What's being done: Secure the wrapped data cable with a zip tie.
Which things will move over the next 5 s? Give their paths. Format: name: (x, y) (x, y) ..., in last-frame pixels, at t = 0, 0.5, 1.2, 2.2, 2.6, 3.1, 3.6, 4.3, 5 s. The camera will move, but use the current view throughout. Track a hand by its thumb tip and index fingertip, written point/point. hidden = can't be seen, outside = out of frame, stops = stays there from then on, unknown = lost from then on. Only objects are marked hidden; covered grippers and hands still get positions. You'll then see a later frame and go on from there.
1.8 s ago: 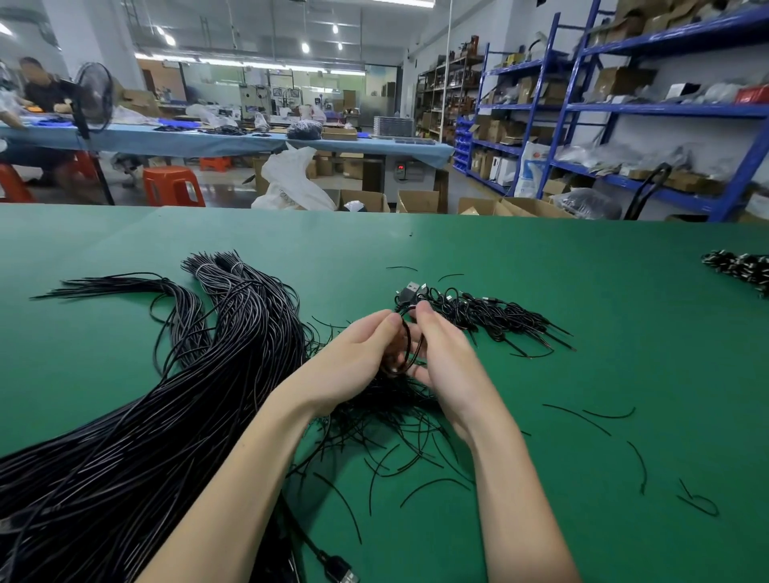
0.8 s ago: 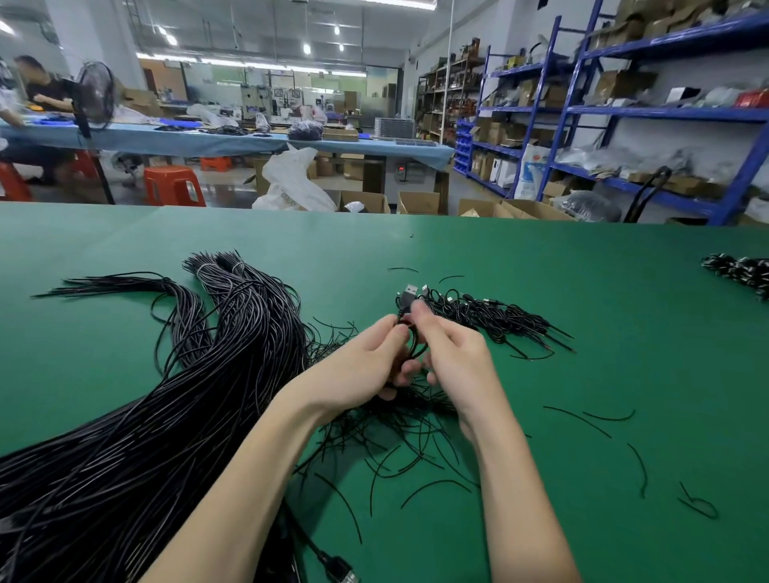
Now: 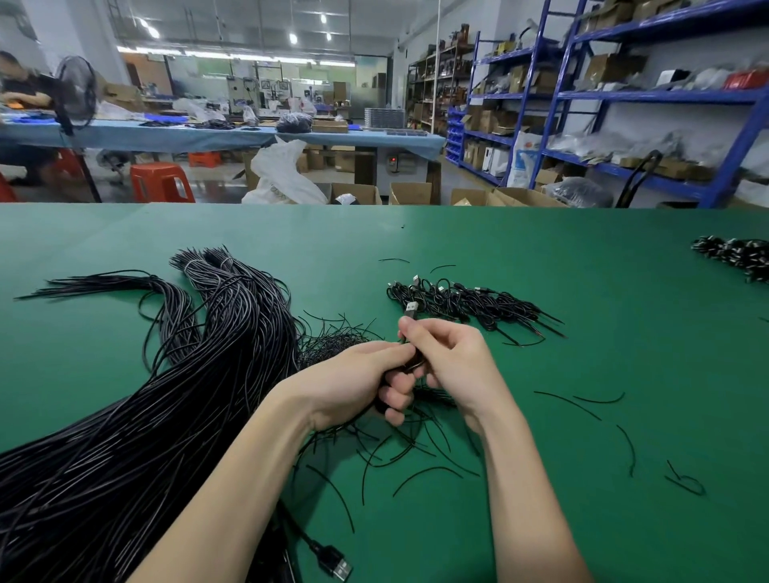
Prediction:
black USB data cable: (406, 358) (397, 359) (406, 350) (372, 327) (377, 324) (379, 328) (392, 327) (398, 359) (376, 336)
thin black cable tie: hidden hidden hidden (356, 328) (372, 326) (372, 323) (381, 326) (396, 351) (389, 324)
left hand: (419, 344)/(421, 372) (404, 346)/(418, 352) (407, 356)/(409, 369) (363, 329)/(354, 335) (371, 328)/(361, 330) (369, 324)/(365, 334) (385, 320)/(375, 333) (399, 366)/(393, 365) (390, 326)/(394, 321)
right hand: (400, 317)/(397, 342) (388, 300)/(392, 340) (408, 289)/(401, 333) (410, 319)/(409, 315) (387, 336)/(389, 333) (386, 340)/(383, 341) (390, 337)/(382, 342) (397, 349)/(400, 351) (393, 324)/(392, 323)

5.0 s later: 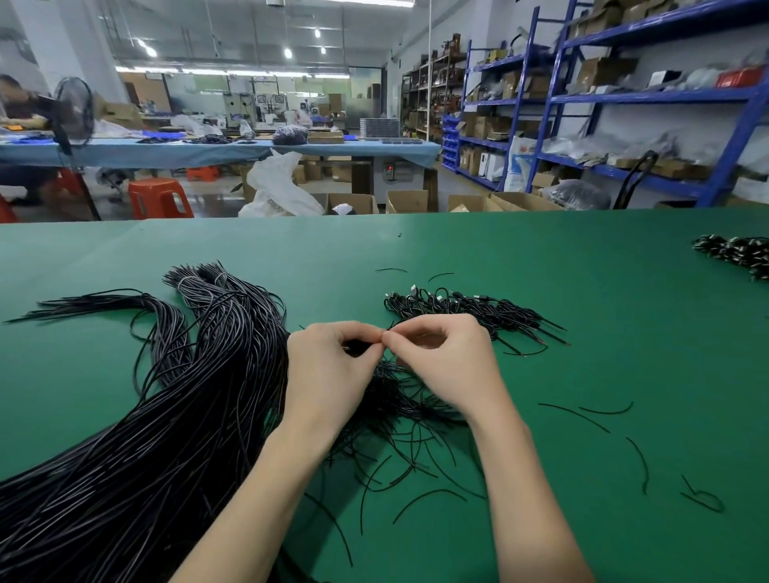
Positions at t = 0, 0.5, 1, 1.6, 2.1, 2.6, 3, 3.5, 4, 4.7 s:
black USB data cable: (370, 351) (394, 346) (367, 343) (387, 345) (362, 331) (371, 334) (356, 331) (369, 335) (357, 336) (353, 328)
thin black cable tie: (383, 338) (400, 335) (370, 339) (385, 353) (370, 336) (375, 344) (363, 337) (376, 346) (360, 341) (356, 335)
left hand: (385, 340)/(389, 335) (395, 332)/(398, 333) (368, 341)/(377, 345) (383, 356)/(387, 338) (368, 336)/(372, 338) (369, 347)/(379, 342) (356, 334)/(367, 336) (366, 340)/(371, 328) (357, 341)/(368, 342) (352, 336)/(363, 330)
right hand: (387, 338)/(387, 338) (400, 337)/(402, 336) (376, 335)/(375, 334) (381, 355)/(374, 356) (382, 343)/(375, 336) (373, 351)/(372, 354) (365, 344)/(368, 331) (367, 344)/(370, 355) (359, 346)/(363, 348) (356, 340)/(358, 343)

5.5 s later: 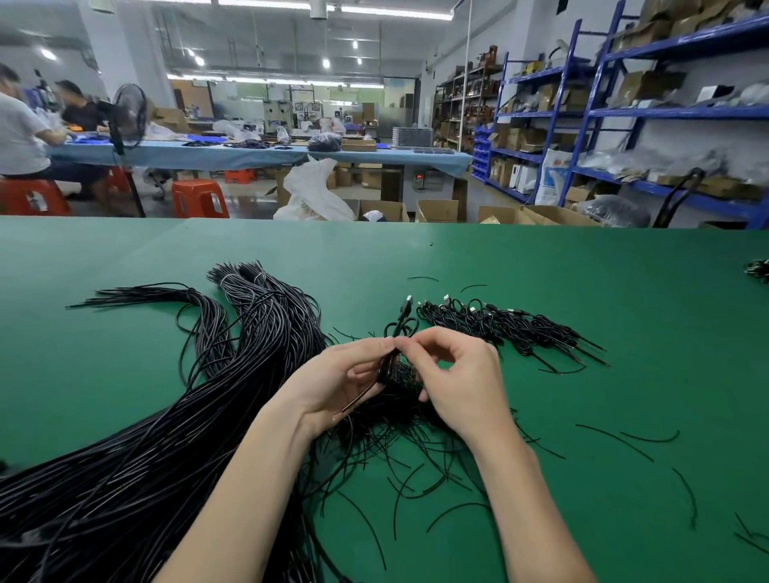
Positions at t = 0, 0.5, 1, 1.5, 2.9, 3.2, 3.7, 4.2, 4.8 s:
black USB data cable: (395, 340) (395, 332) (385, 333) (393, 340) (394, 341) (387, 337) (389, 337) (422, 333) (411, 323)
thin black cable tie: (395, 345) (398, 339) (392, 341) (398, 349) (401, 356) (394, 347) (394, 344) (427, 339) hidden
left hand: (396, 348)/(408, 347) (397, 338)/(403, 327) (390, 336)/(395, 336) (396, 347)/(405, 336) (398, 348)/(402, 341) (393, 343)/(393, 332) (393, 344)/(385, 330) (359, 335)/(364, 335) (375, 341)/(380, 342)
right hand: (400, 336)/(402, 353) (397, 337)/(391, 343) (393, 357)/(396, 342) (404, 343)/(396, 354) (402, 362)/(399, 369) (397, 345)/(400, 340) (398, 352)/(397, 344) (423, 334)/(426, 327) (427, 335)/(419, 319)

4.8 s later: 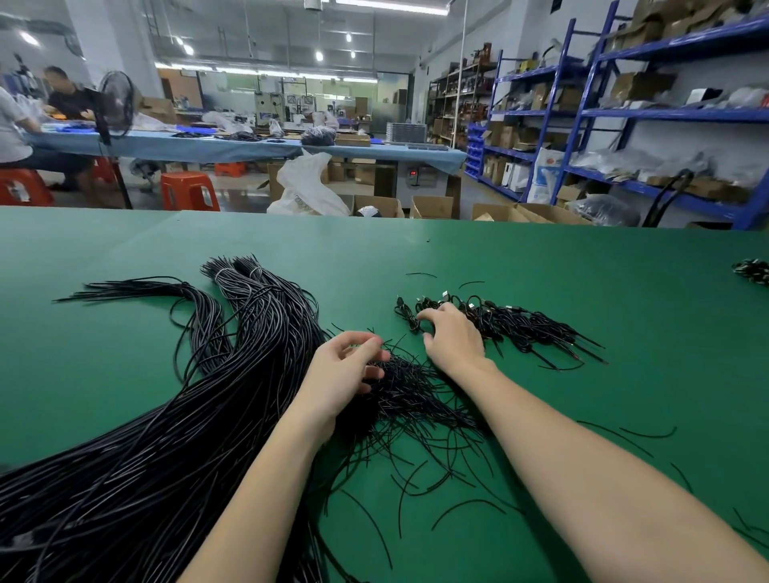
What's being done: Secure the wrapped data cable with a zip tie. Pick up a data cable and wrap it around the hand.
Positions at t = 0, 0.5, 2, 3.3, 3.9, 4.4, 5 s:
black USB data cable: hidden hidden (341, 389) (399, 324) (387, 343) (365, 355) (358, 352)
black USB data cable: hidden hidden hidden (374, 433) (390, 492) stops
left hand: (378, 336)/(382, 338) (381, 339)/(385, 342) (355, 341)/(348, 340) (419, 362)/(413, 380) (360, 293)/(368, 312) (385, 295)/(422, 315) (358, 276)/(428, 289)
right hand: (427, 331)/(419, 315) (432, 323)/(429, 311) (369, 387)/(367, 382) (425, 342)/(432, 309) (432, 320)/(417, 347) (362, 370)/(357, 396) (370, 383)/(360, 416)

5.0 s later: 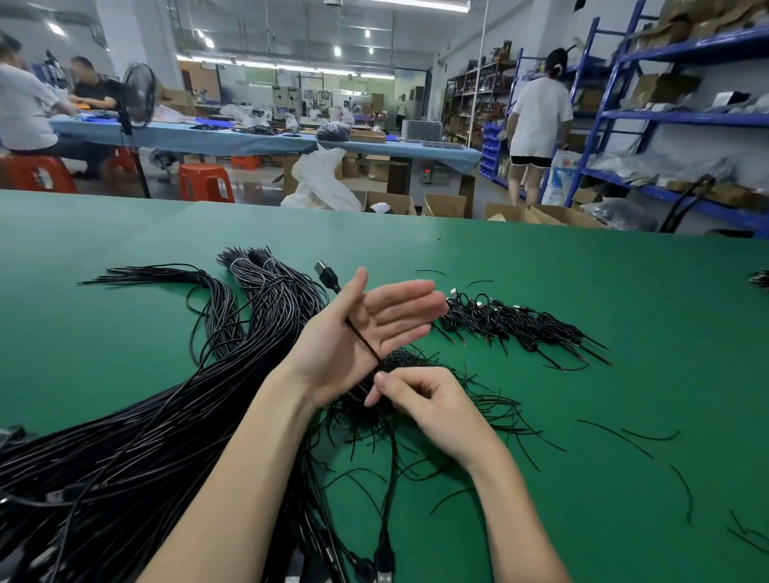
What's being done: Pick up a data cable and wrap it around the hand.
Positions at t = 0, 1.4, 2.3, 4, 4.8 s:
black USB data cable: (367, 343) (402, 342) (389, 320) (382, 318) (365, 298)
left hand: (369, 270)/(436, 284) (438, 344)/(449, 380) (392, 268)/(429, 272) (405, 287)/(430, 307) (358, 240)/(430, 246)
right hand: (377, 372)/(366, 404) (425, 284)/(414, 326) (398, 315)/(399, 322) (403, 289)/(399, 293) (409, 326)/(432, 364)

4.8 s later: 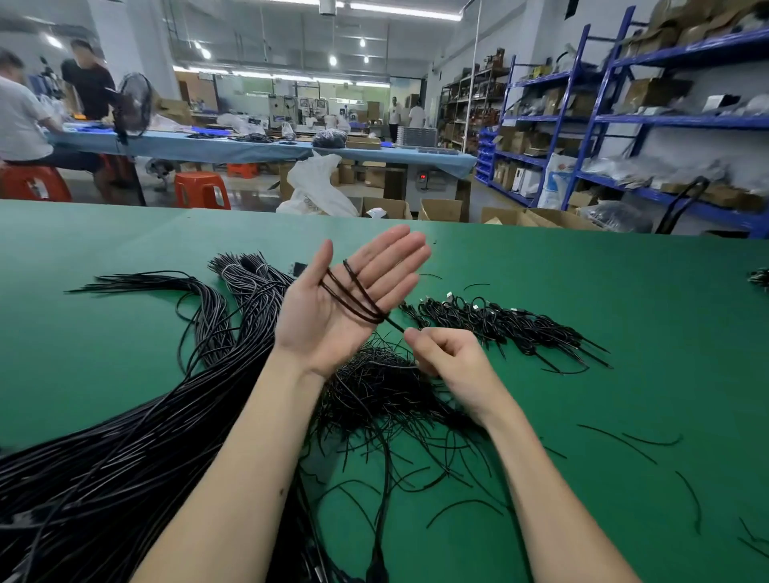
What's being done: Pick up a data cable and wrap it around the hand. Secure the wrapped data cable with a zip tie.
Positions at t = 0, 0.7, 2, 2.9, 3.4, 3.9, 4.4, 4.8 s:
black USB data cable: (356, 301) (357, 306) (401, 339) (404, 355) (411, 352) (397, 341) (411, 333) (415, 339)
left hand: (348, 241)/(422, 246) (360, 263)/(404, 280) (444, 335)/(414, 357) (441, 340)/(417, 367) (446, 325)/(421, 353) (418, 295)/(416, 321) (429, 303)/(423, 332) (431, 315)/(428, 346)
right hand: (402, 330)/(426, 369) (376, 267)/(367, 280) (425, 308)/(404, 301) (410, 302)/(417, 329) (435, 293)/(437, 329) (423, 335)/(425, 329) (430, 321)/(434, 316) (416, 303)/(398, 323)

